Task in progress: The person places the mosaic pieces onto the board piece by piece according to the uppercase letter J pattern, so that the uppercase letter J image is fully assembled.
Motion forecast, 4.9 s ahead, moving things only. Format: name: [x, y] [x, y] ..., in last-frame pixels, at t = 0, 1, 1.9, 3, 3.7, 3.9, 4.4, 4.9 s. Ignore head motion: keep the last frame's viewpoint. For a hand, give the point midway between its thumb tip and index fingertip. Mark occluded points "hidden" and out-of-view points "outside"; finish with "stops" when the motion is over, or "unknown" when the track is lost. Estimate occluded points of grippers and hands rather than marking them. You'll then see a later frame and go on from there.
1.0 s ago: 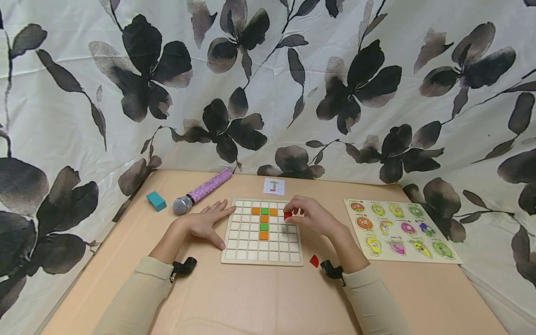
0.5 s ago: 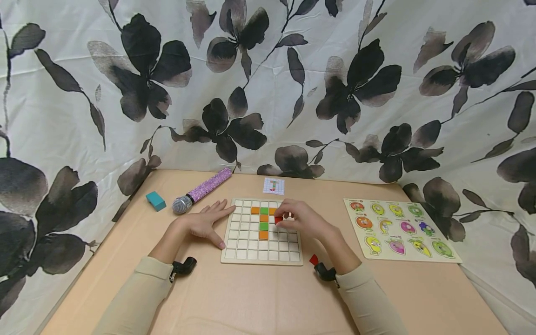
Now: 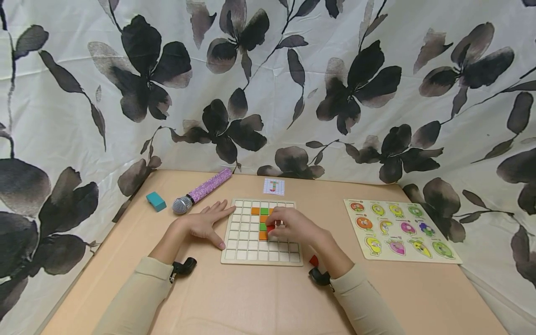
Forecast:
red quarter-circle mosaic piece: [271, 229] [263, 241] stops
right hand: [265, 233] [258, 246] [257, 250] [257, 249] [257, 248] [257, 249] [260, 240] [276, 229]

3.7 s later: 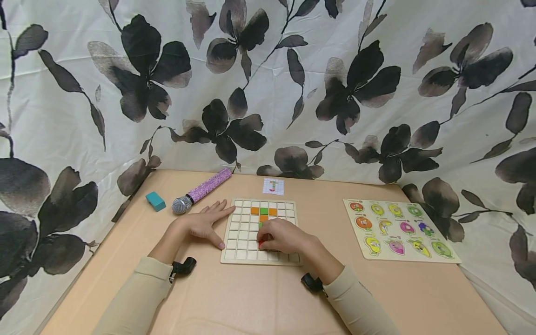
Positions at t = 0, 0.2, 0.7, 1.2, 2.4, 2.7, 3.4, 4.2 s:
red quarter-circle mosaic piece: [314, 262] [314, 262] [314, 262] [314, 262] [314, 262] [314, 262] [314, 261] [309, 250]
right hand: [256, 248] [256, 248] [260, 240] [276, 229] [313, 261] [312, 264] [311, 266] [306, 254]

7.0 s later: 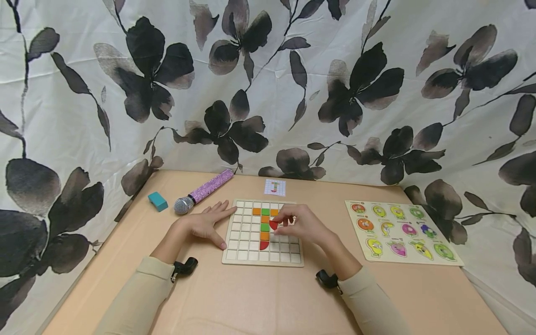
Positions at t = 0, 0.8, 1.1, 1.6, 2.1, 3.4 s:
red quarter-circle mosaic piece: [274, 225] [260, 228] [258, 231] [255, 238] [254, 241] [254, 244]
right hand: [271, 230] [259, 233] [256, 236] [253, 244] [252, 247] [253, 249]

